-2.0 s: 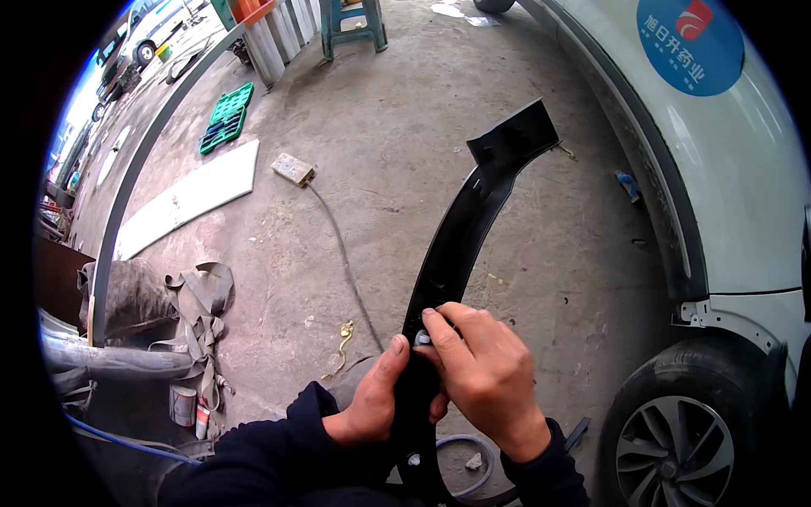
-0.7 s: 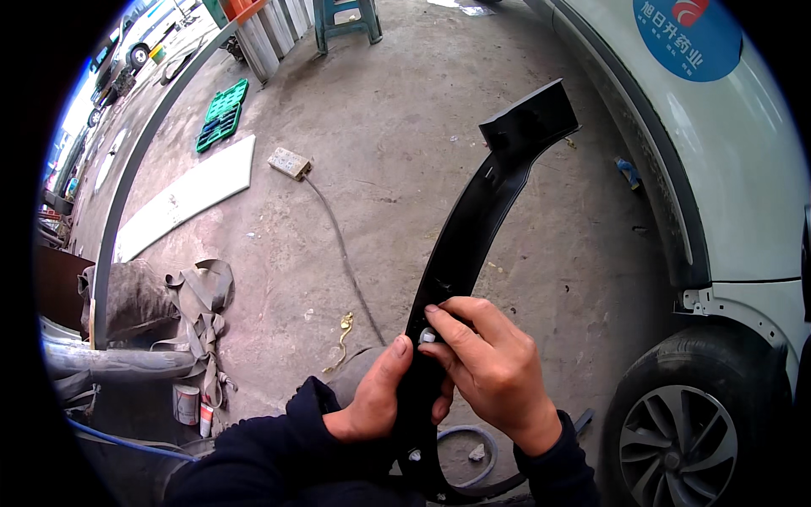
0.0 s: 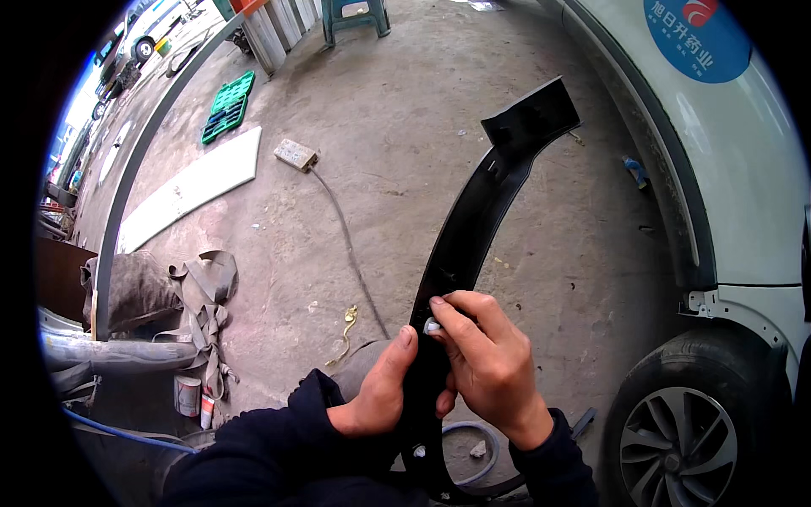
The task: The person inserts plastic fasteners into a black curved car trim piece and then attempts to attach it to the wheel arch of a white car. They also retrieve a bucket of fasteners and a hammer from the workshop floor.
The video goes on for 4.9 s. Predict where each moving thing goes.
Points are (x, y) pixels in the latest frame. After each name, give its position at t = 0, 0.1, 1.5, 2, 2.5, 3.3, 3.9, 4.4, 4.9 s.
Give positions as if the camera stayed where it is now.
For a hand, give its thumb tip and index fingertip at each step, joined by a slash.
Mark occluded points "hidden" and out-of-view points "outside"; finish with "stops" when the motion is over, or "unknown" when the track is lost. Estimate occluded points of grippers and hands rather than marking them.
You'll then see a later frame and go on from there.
black curved wheel arch trim: (450, 273) (449, 273) (468, 278) (469, 277) (460, 179) (420, 229) (459, 278) (465, 280) (468, 285)
small white plastic fastener: (432, 327) (431, 328) (448, 331) (447, 331) (424, 310) (391, 280) (439, 328) (443, 335) (445, 339)
small white plastic fastener: hidden hidden hidden hidden hidden hidden (628, 344) (516, 196) (507, 199)
left hand: (402, 326)/(453, 356) (402, 324)/(453, 355) (418, 335)/(463, 357) (417, 333)/(464, 356) (379, 295)/(420, 316) (364, 286)/(410, 276) (411, 329)/(464, 334) (421, 338)/(468, 340) (424, 343)/(462, 346)
right hand: (443, 334)/(440, 303) (442, 331)/(439, 302) (456, 343)/(461, 311) (456, 333)/(457, 309) (442, 334)/(456, 324) (547, 471)/(550, 468) (627, 354)/(634, 345) (518, 206)/(525, 193) (509, 206)/(518, 196)

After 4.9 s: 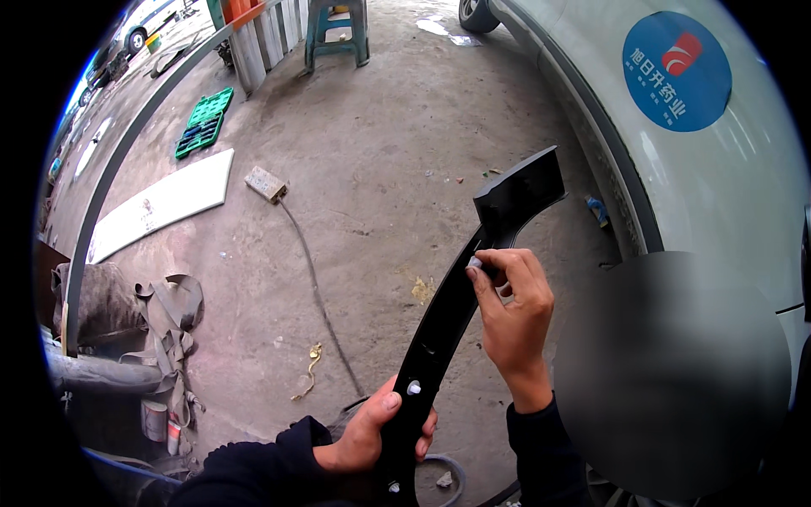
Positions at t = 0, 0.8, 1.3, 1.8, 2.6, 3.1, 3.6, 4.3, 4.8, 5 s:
black curved wheel arch trim: (435, 340) (382, 320) (397, 320) (425, 351) (435, 363) (423, 378) (418, 387) (414, 395) (409, 397) (396, 394)
small white plastic fastener: (413, 388) (363, 372) (375, 380) (399, 405) (407, 418) (401, 428) (397, 440) (393, 445) (392, 447) (380, 443)
small white plastic fastener: (474, 262) (432, 245) (453, 260) (476, 276) (473, 283) (464, 295) (459, 306) (454, 311) (448, 303) (431, 297)
left hand: (396, 394)/(429, 393) (362, 373)/(397, 394) (362, 387)/(402, 387) (427, 317)/(448, 299) (437, 330)/(459, 305) (448, 322)/(458, 267) (446, 315)/(455, 275) (474, 336)/(453, 301) (464, 331)/(436, 302) (449, 326)/(423, 298)
right hand: (475, 268)/(484, 261) (458, 258)/(467, 253) (462, 266)/(473, 262) (478, 287)/(491, 276) (473, 286)/(487, 272) (463, 299)/(478, 285) (461, 313)/(473, 296) (464, 316)/(470, 298) (454, 310)/(457, 298) (440, 303)/(445, 297)

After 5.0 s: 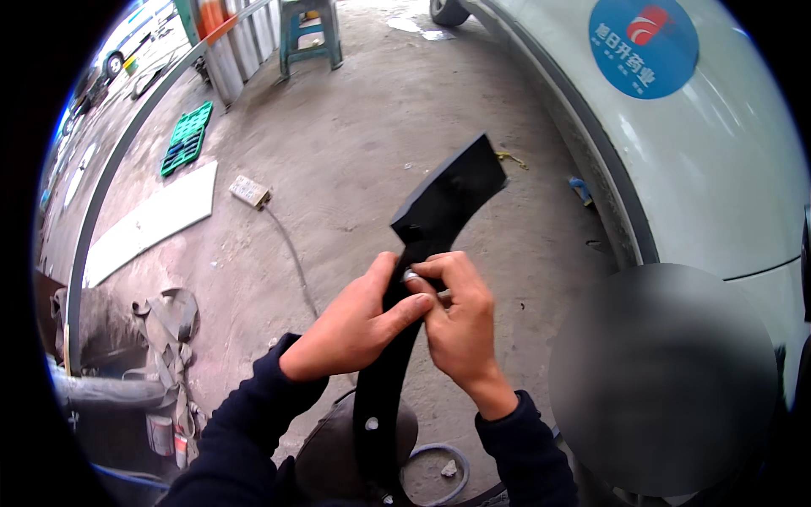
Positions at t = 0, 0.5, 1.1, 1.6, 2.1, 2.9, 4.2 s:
black curved wheel arch trim: (383, 373) (311, 333) (299, 310) (376, 392) (389, 383) (399, 367) (411, 375)
small white plastic fastener: (371, 423) (319, 422) (293, 398) (377, 461) (377, 467) (363, 455) (371, 458)
small white plastic fastener: (409, 275) (355, 253) (350, 236) (401, 309) (406, 327) hidden hidden
small white plastic fastener: hidden hidden hidden (577, 442) (482, 228) (464, 216) (475, 221)
left hand: (428, 301)/(403, 278) (401, 279)/(398, 243) (376, 222)/(387, 213) (410, 286)/(430, 272) (395, 303)/(409, 325) (415, 311)/(414, 325) (424, 317)/(425, 327)
right hand: (418, 281)/(422, 274) (576, 393)/(565, 392) (529, 480)/(535, 480) (578, 440)/(574, 439) (482, 234)/(495, 230) (461, 221)/(476, 218) (465, 227)/(482, 221)

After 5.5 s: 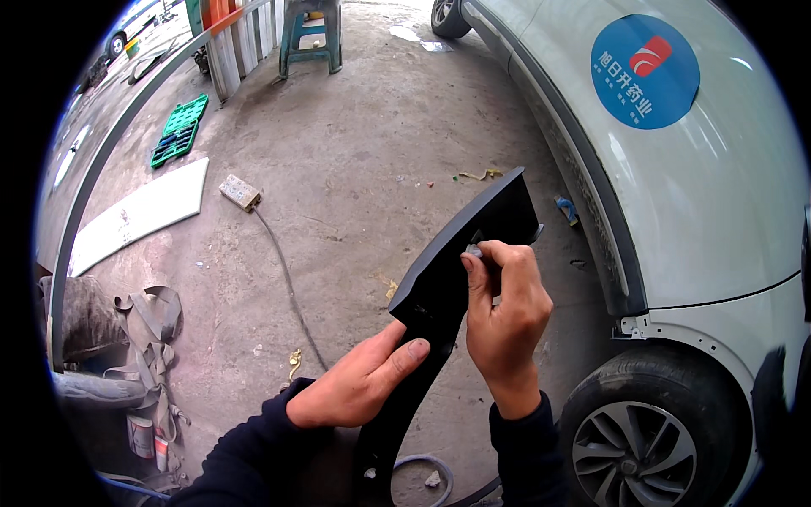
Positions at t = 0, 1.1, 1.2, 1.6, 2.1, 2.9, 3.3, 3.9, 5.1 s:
black curved wheel arch trim: (405, 395) (408, 398) (408, 398) (400, 401) (362, 387) (388, 390) (397, 390) (401, 394) (405, 408)
small white plastic fastener: (369, 473) (373, 475) (373, 476) (363, 479) (355, 472) (370, 474) (378, 482) (370, 483) (368, 489)
left hand: (425, 341)/(410, 356) (430, 345)/(409, 359) (430, 346)/(408, 360) (419, 350)/(404, 359) (359, 339)/(362, 327) (386, 352)/(382, 328) (406, 352)/(390, 361) (409, 353)/(398, 364) (419, 363)/(395, 373)
right hand: (469, 254)/(485, 253) (471, 255)/(490, 255) (472, 255)/(491, 255) (465, 255)/(481, 251) (458, 267)/(472, 260) (462, 263)/(481, 255) (454, 261)/(475, 254) (458, 265)/(478, 262) (468, 276)/(479, 261)

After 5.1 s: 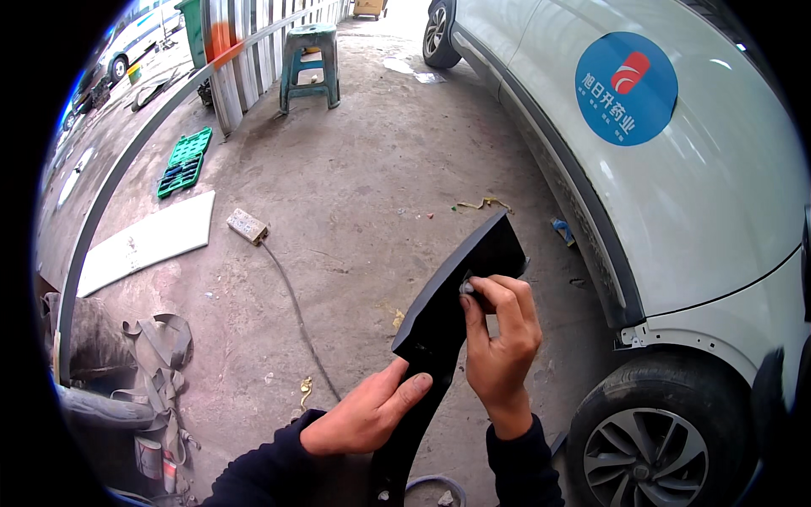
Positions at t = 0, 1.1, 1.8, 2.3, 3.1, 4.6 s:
black curved wheel arch trim: (416, 418) (390, 406) (383, 407) (396, 412) (396, 413) (390, 405)
small white plastic fastener: (383, 496) (379, 492) (374, 494) (397, 504) (391, 505) (394, 494)
small white plastic fastener: hidden hidden hidden (396, 395) (393, 397) (384, 384)
small white plastic fastener: (466, 288) (452, 281) (443, 279) (433, 285) (434, 289) hidden
left hand: (427, 376)/(405, 388) (384, 375)/(390, 364) (378, 370)/(381, 368) (430, 291)/(427, 244) (453, 317)/(437, 249) (418, 295)/(415, 237)
right hand: (467, 297)/(476, 283) (442, 287)/(468, 275) (437, 287)/(460, 273) (440, 287)/(451, 278) (436, 293)/(446, 279) (423, 289)/(430, 284)

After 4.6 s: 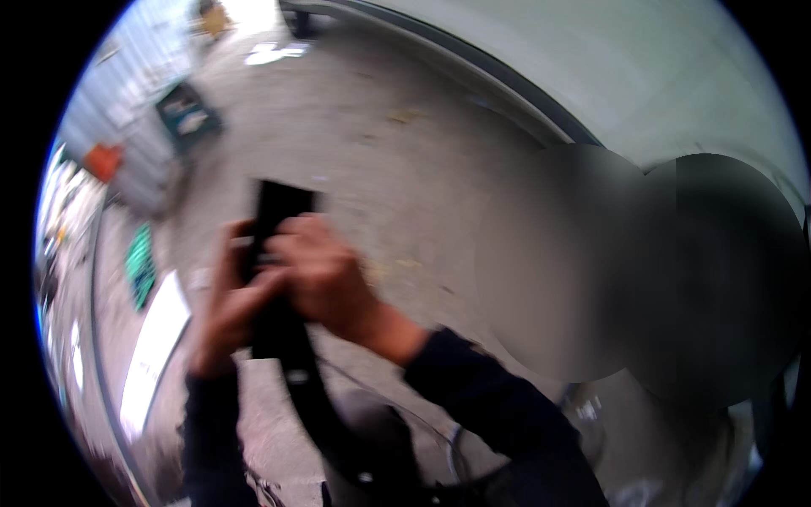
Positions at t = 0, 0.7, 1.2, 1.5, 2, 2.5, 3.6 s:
black curved wheel arch trim: (308, 395) (306, 409) (304, 417) (303, 414) (304, 415) (295, 418) (296, 430)
small white plastic fastener: (365, 478) (364, 489) (352, 501) (348, 499) (349, 500) (341, 500) (366, 501)
small white plastic fastener: (297, 376) (294, 387) (294, 402) (293, 398) (293, 400) (284, 404) (281, 412)
small white plastic fastener: hidden (263, 266) (263, 282) (261, 278) (264, 280) (254, 287) (237, 291)
left hand: (268, 279)/(247, 226) (285, 288)/(260, 233) (292, 298)/(267, 245) (290, 295)/(264, 249) (291, 297)/(265, 249) (283, 295)/(261, 251) (258, 297)/(240, 245)
right hand: (265, 272)/(269, 263) (274, 276)/(272, 261) (273, 283)/(269, 265) (271, 279)/(268, 269) (272, 290)/(266, 267) (267, 288)/(261, 266) (251, 289)/(255, 286)

